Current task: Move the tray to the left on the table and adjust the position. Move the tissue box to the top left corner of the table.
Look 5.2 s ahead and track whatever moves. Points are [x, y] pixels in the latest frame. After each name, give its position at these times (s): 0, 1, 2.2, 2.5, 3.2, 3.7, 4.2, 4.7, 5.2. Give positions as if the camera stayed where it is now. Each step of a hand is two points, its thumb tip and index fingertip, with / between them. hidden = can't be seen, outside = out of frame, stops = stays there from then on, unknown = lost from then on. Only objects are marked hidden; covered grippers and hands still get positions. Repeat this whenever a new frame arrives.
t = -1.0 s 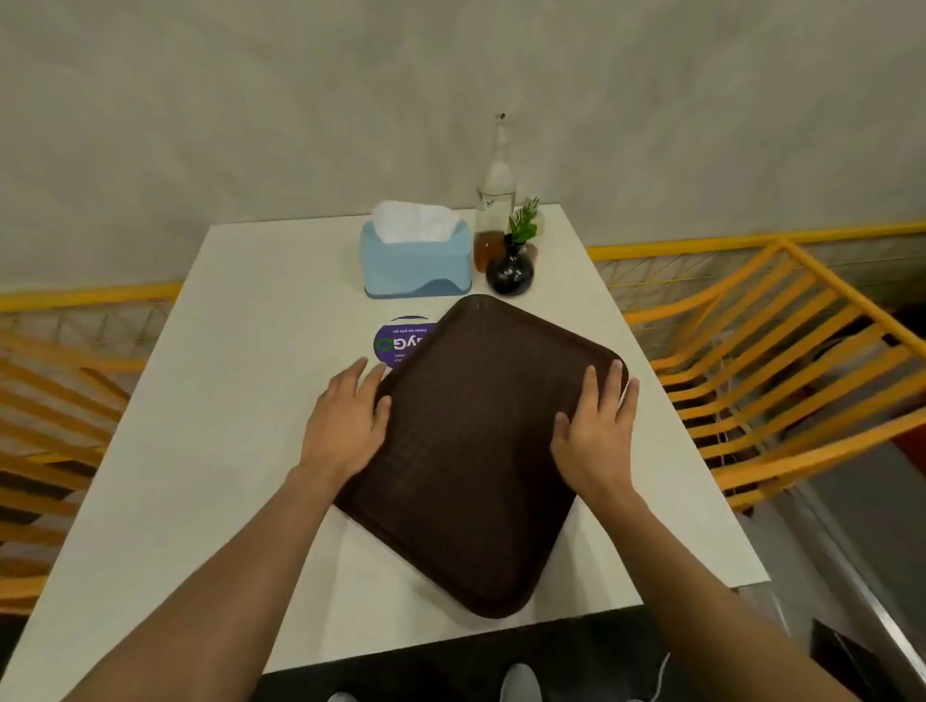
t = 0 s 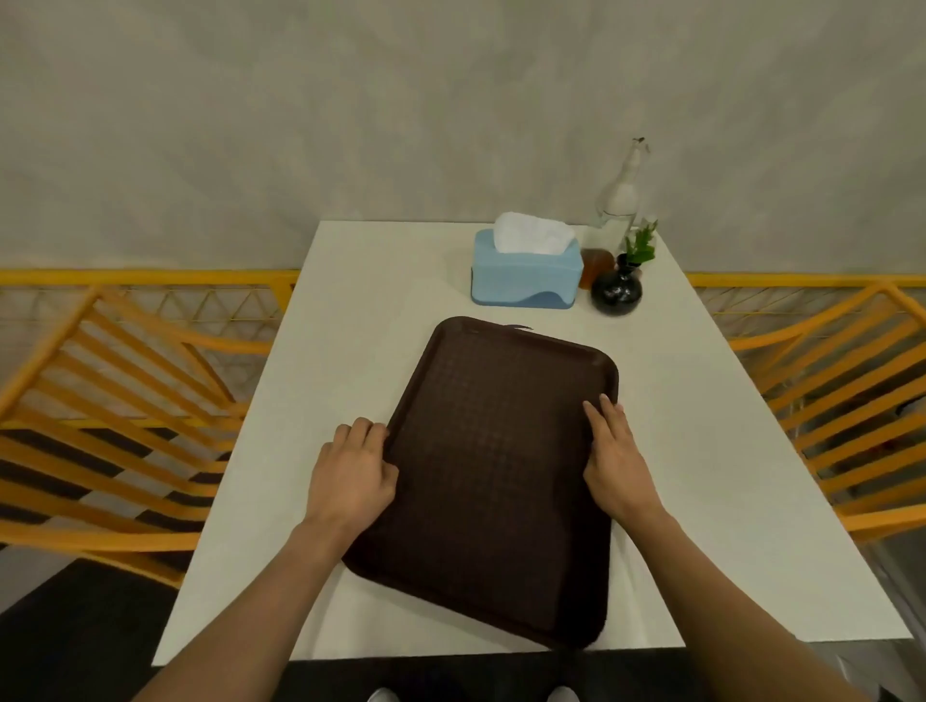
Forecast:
dark brown plastic tray: [495, 466] [407, 433] [384, 435] [381, 432] [377, 441] [374, 429] stops
left hand: [384, 461]/[382, 441] [318, 441]/[295, 398] [282, 447]/[260, 408] [282, 444]/[259, 405] [279, 453]/[257, 412] [284, 414]/[266, 379] [449, 307]/[426, 272] [512, 282]/[462, 248] [517, 268]/[491, 243]
right hand: [600, 447]/[592, 403] [479, 436]/[513, 403] [446, 447]/[486, 406] [444, 443]/[484, 405] [441, 448]/[482, 409] [480, 413]/[494, 400] [558, 302]/[573, 283] [558, 275]/[584, 248] [555, 277]/[577, 254]

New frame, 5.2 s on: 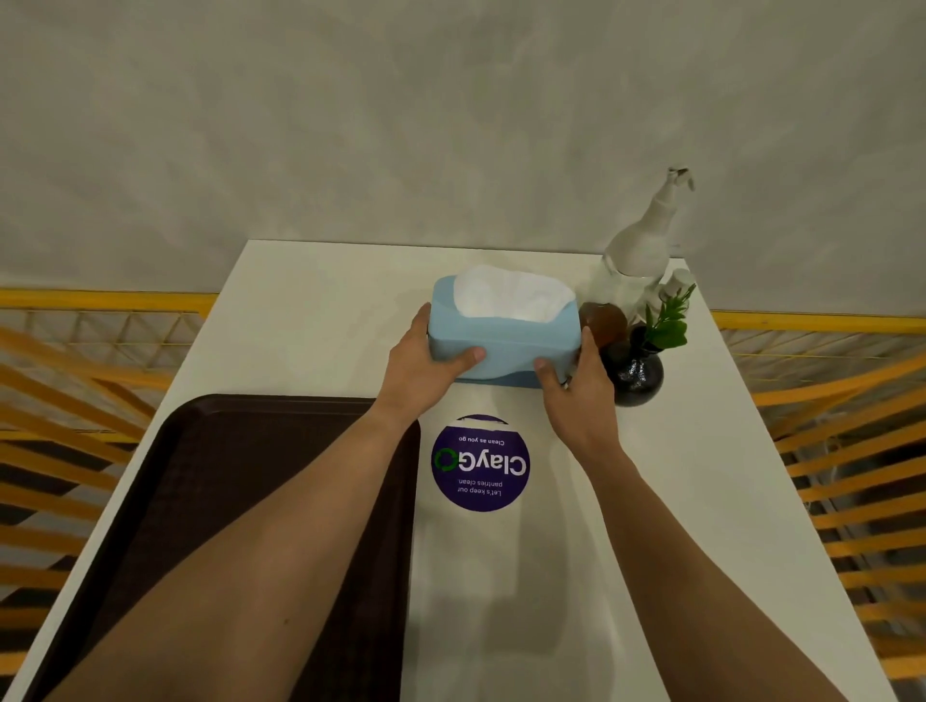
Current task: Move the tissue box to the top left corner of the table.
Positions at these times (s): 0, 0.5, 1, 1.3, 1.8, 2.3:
light blue tissue box: [505, 330] [438, 322] [322, 316] [262, 316] [251, 317] [285, 259]
left hand: [483, 348]/[451, 305] [407, 338]/[374, 299] [275, 331]/[249, 295] [203, 333]/[184, 293] [186, 338]/[153, 292] [229, 266]/[204, 232]
right hand: [539, 358]/[573, 323] [481, 337]/[503, 312] [363, 328]/[385, 307] [292, 329]/[320, 307] [257, 351]/[309, 304] [295, 275]/[334, 243]

